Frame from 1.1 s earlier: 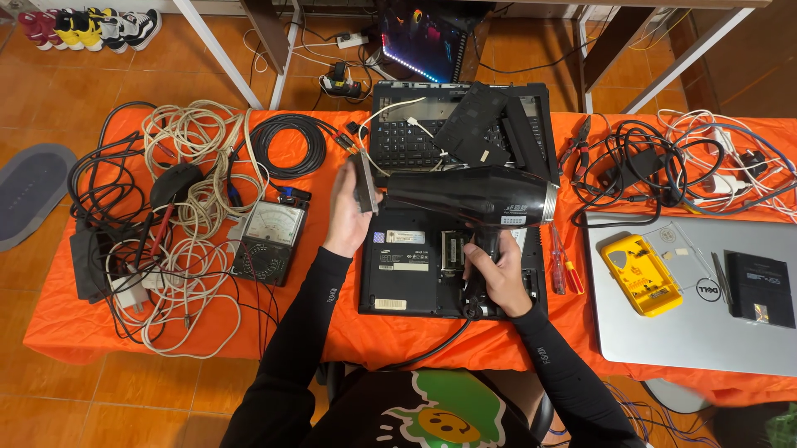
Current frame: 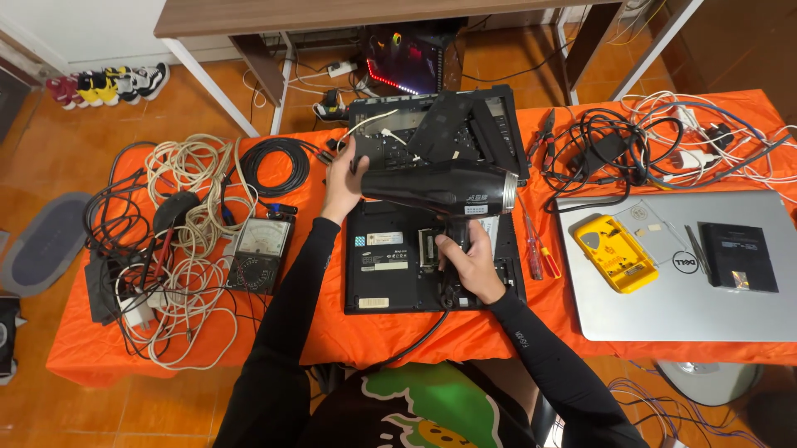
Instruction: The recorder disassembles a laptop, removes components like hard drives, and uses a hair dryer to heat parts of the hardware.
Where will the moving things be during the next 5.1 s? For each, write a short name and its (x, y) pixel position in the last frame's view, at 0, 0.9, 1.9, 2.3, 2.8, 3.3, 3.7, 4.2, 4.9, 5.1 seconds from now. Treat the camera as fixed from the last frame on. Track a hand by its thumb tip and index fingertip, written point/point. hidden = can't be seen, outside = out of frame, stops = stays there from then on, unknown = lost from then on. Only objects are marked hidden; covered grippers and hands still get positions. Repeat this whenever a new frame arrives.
black hair dryer: (442, 189) (577, 239) (579, 222) (457, 174) (423, 184) (423, 181) (427, 171) (429, 181) stops
silver solid-state drive: (489, 231) (491, 224) (391, 156) (342, 164) (328, 173) (335, 177) (341, 172) (333, 174) (323, 174) (321, 172)
left hand: (369, 156)/(354, 134) (508, 249)/(473, 201) (399, 163)/(397, 137) (318, 159)/(328, 134) (297, 173)/(312, 149) (309, 169)/(328, 149) (315, 167)/(340, 150) (306, 167)/(337, 150) (293, 166)/(326, 149) (289, 167)/(323, 147)
right hand: (441, 239)/(442, 225) (534, 279)/(528, 278) (537, 269)/(534, 263) (448, 226)/(448, 204) (420, 234)/(425, 227) (417, 231)/(416, 211) (431, 218)/(426, 200) (428, 229)/(431, 221) (436, 231)/(432, 212) (438, 233)/(436, 223)

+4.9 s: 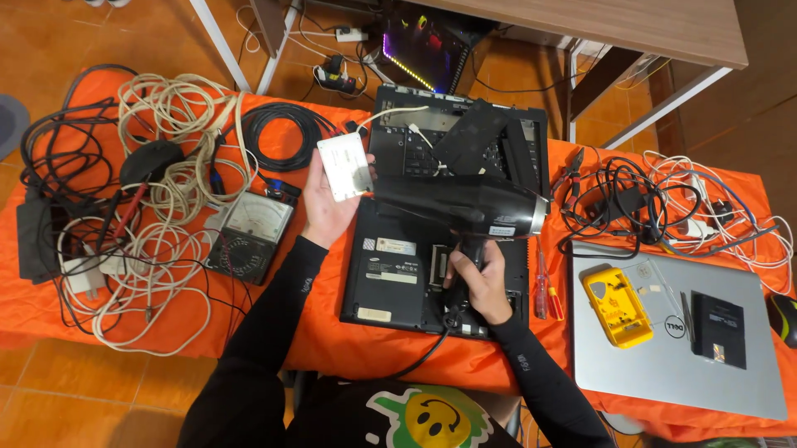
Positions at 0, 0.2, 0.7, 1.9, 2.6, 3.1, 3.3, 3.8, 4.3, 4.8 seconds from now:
left hand: (314, 152)/(354, 141) (310, 152)/(351, 139) (315, 154)/(355, 142) (335, 168)/(359, 153) (355, 178)/(360, 153) (334, 164)/(364, 151) (334, 162)/(364, 153) (325, 162)/(341, 136) stops
right hand: (457, 255)/(454, 234) (457, 256)/(456, 246) (447, 258)/(448, 247) (446, 259)/(446, 251) stops

